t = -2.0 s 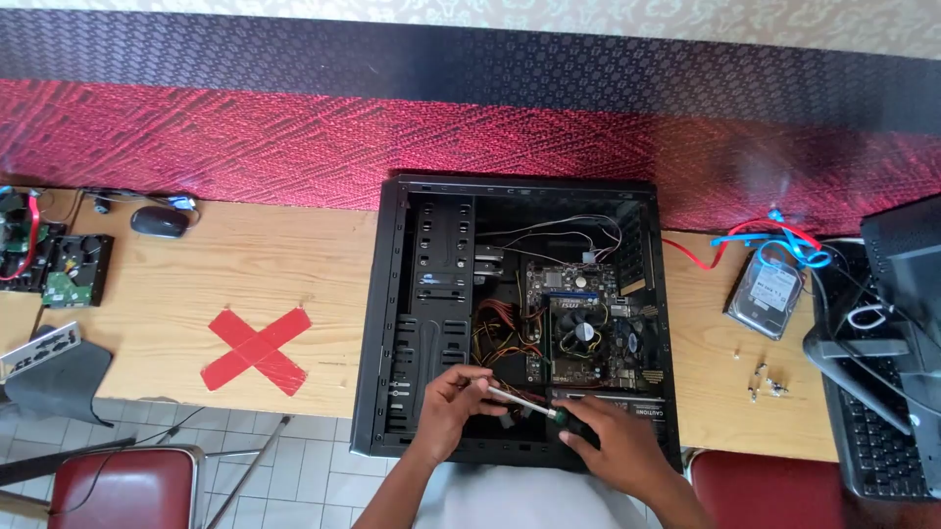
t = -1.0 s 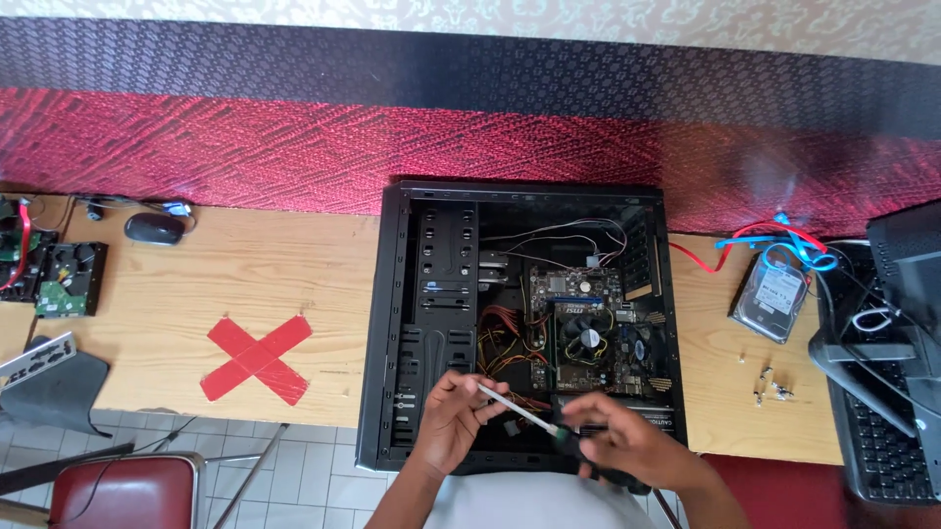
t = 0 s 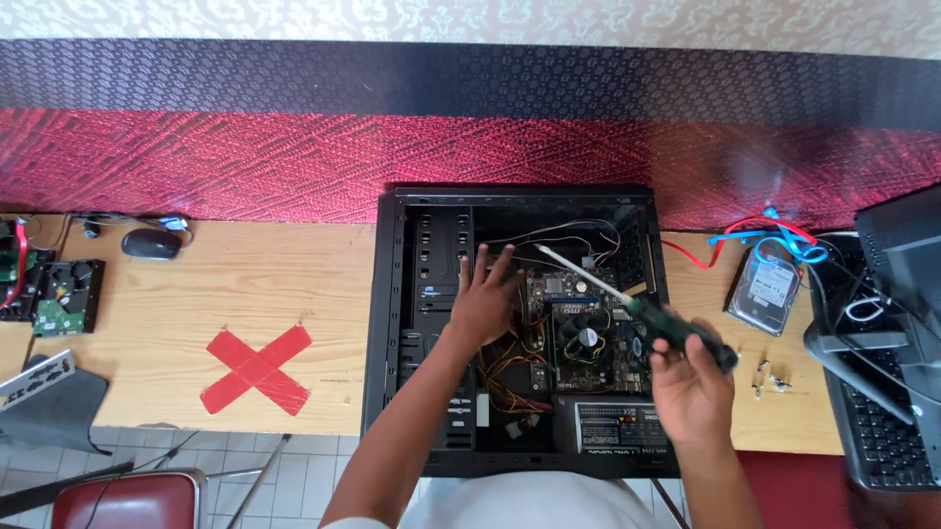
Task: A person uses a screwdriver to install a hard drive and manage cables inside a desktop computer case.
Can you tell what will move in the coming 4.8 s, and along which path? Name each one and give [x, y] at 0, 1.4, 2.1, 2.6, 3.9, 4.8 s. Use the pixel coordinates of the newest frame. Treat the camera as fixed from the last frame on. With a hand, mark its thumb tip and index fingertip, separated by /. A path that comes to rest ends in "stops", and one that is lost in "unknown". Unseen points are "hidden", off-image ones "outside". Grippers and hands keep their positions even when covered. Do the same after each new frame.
green-handled screwdriver: [640, 307] [469, 238] [409, 225] [418, 228] stops
left hand: [510, 307]/[524, 273] [513, 305]/[513, 290] stops
right hand: [692, 345]/[697, 328] [475, 244]/[491, 214] [417, 211]/[391, 195] [399, 200]/[404, 182] [423, 216]/[389, 201] [425, 211]/[416, 194]

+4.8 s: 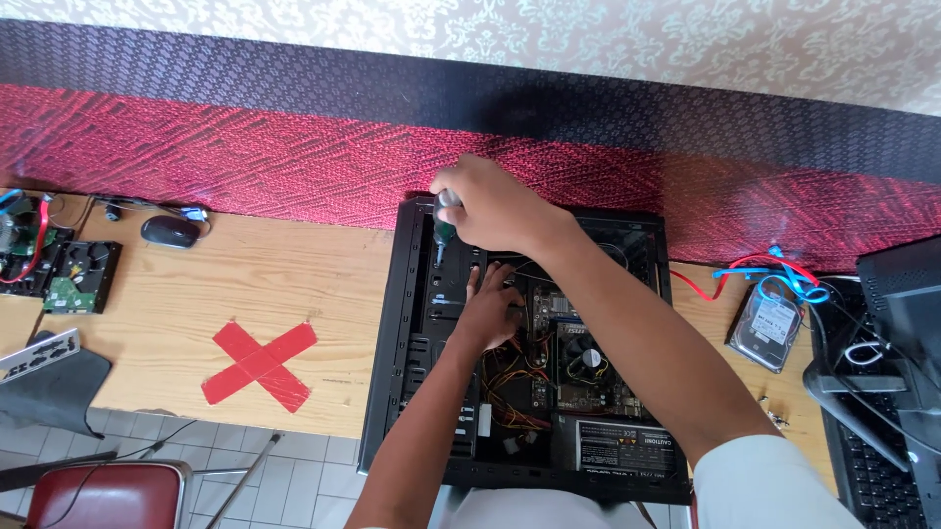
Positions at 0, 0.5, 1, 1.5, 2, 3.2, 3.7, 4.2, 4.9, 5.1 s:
left hand: [519, 314]/[521, 306] [518, 314]/[520, 306] [518, 313]/[521, 306] [519, 313]/[520, 305] [520, 314]/[522, 305] [520, 314]/[522, 305] [508, 318]/[525, 289] [490, 306]/[511, 260] [503, 308]/[519, 293] [503, 307]/[517, 292]
right hand: [448, 216]/[440, 200] [466, 222]/[435, 199] [428, 209]/[442, 188] [436, 214]/[430, 198] [439, 213]/[427, 204] [448, 225]/[429, 223] [427, 223]/[437, 196] [452, 217]/[431, 197] [434, 227]/[445, 196] [419, 238]/[449, 202]

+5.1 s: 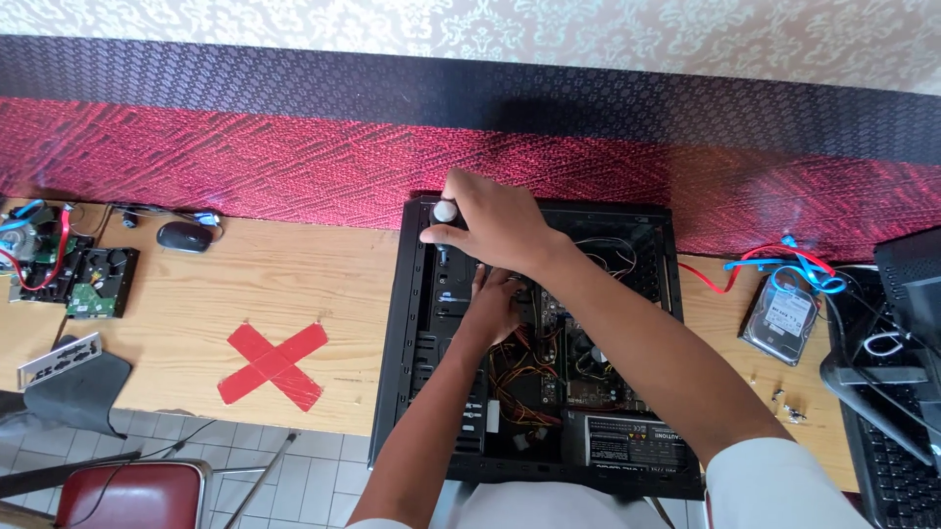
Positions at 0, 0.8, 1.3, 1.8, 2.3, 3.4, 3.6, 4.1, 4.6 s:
green-handled screwdriver: [444, 240] [439, 232] [440, 231] [439, 232] [438, 236] [438, 245] [438, 243] [487, 174] [734, 351]
right hand: [424, 236]/[452, 200] [444, 217]/[436, 199] [442, 219]/[428, 207] [438, 220]/[435, 201] [438, 219]/[440, 197] [433, 224]/[433, 194] [441, 210]/[448, 191] [518, 126]/[534, 126] [721, 427]/[733, 392]

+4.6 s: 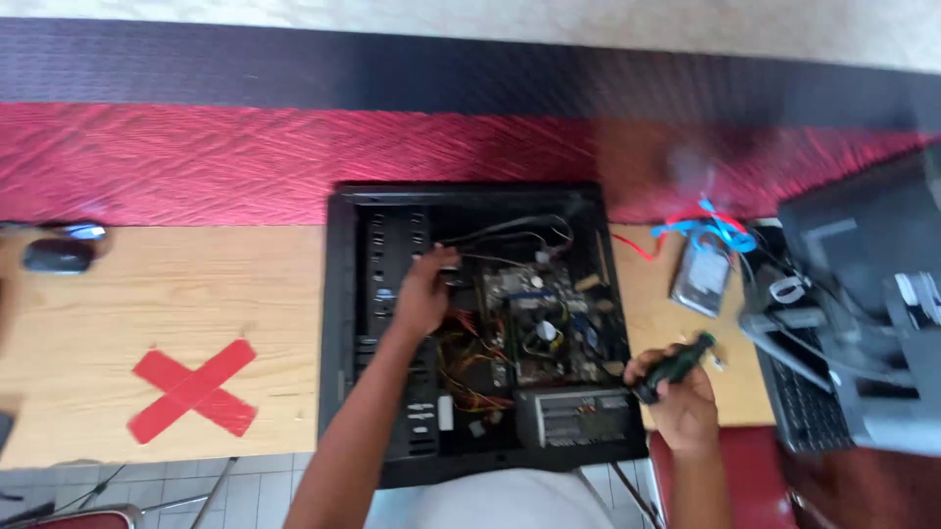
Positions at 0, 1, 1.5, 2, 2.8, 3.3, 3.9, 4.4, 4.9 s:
silver hard drive with white label: [703, 275] [703, 275] [703, 275] [703, 275] [703, 275] [701, 266] [711, 304] [611, 437] [574, 382]
left hand: [434, 285]/[456, 260] [456, 288]/[461, 273] [453, 288]/[462, 274] [443, 285]/[456, 268] [444, 281]/[458, 275] [440, 277]/[451, 280] [440, 283]/[455, 277] [623, 444]/[564, 342] [560, 419]/[497, 357]
right hand: [660, 387]/[667, 353] [627, 363]/[643, 364] [700, 361]/[700, 352] [687, 342]/[681, 334] [639, 311]/[653, 305] [666, 286]/[715, 277] [767, 346]/[675, 305] [677, 499]/[587, 437] [602, 369]/[584, 360]

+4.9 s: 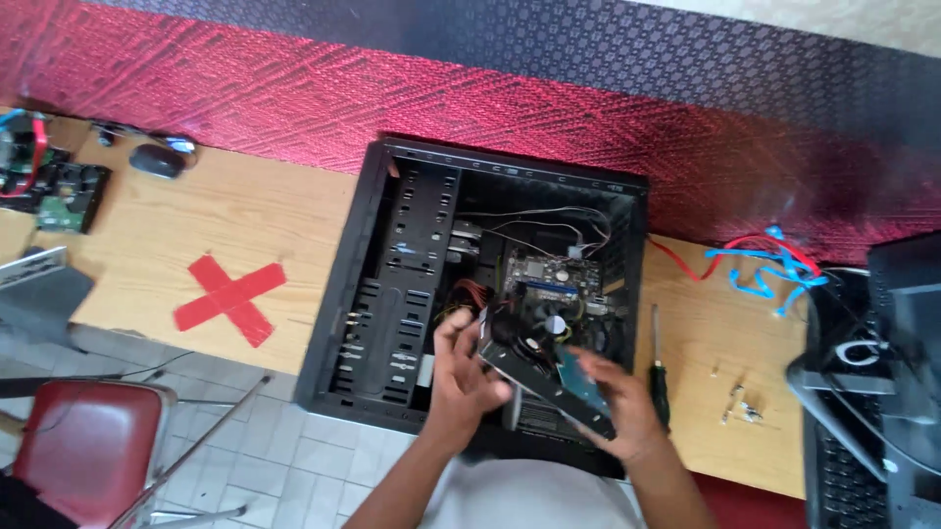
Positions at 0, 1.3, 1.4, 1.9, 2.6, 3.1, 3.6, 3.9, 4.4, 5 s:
silver hard drive with white label: [547, 370] [554, 362] [548, 360] [556, 317] [528, 224] [500, 217] [497, 218] [482, 213] [470, 216] [464, 214]
left hand: [506, 390]/[468, 319] [504, 379]/[488, 363] [504, 373]/[488, 363] [485, 278]/[492, 256] [472, 275]/[474, 261] [478, 276]/[480, 262] [474, 268]/[477, 261] [474, 268]/[478, 261] [473, 269]/[478, 262] [467, 265]/[473, 244]
right hand: [588, 371]/[573, 358] [586, 386]/[575, 348] [576, 388]/[570, 360] [580, 356]/[596, 335] [540, 241]/[550, 220] [512, 227]/[517, 207] [508, 224]/[513, 208] [495, 219]/[490, 201] [475, 215]/[466, 202] [460, 209]/[459, 205]

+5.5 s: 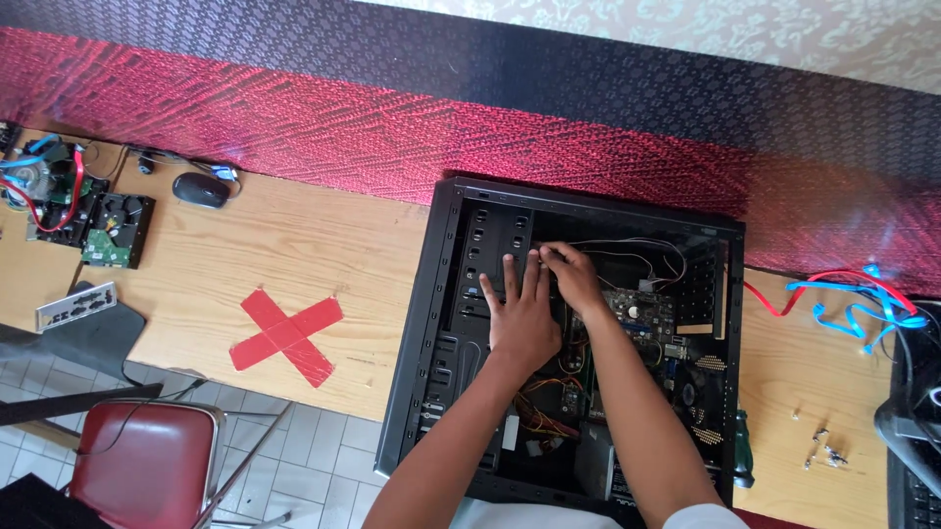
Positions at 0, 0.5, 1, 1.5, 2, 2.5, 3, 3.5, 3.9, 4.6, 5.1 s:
green-handled screwdriver: [741, 426] [741, 426] [741, 426] [741, 426] [725, 411] [730, 407] [758, 406] [784, 415] [666, 419] [684, 447] [681, 460]
left hand: [550, 322]/[545, 266] [549, 319]/[542, 263] [547, 318]/[548, 256] [551, 317]/[549, 253] [547, 322]/[544, 260] [544, 320]/[544, 261] [543, 318]/[544, 261] [592, 377]/[603, 381] [618, 474]/[623, 462] [567, 418]/[577, 414] [573, 425]/[583, 423]
right hand: [542, 251]/[535, 246] [555, 247]/[545, 240] [556, 251]/[548, 246] [841, 384]/[873, 386] [706, 441]/[734, 437] [695, 422]/[709, 431] [710, 422]/[724, 426] [709, 440]/[745, 438] [623, 463]/[649, 457] [700, 482]/[704, 442] [697, 490]/[695, 450]

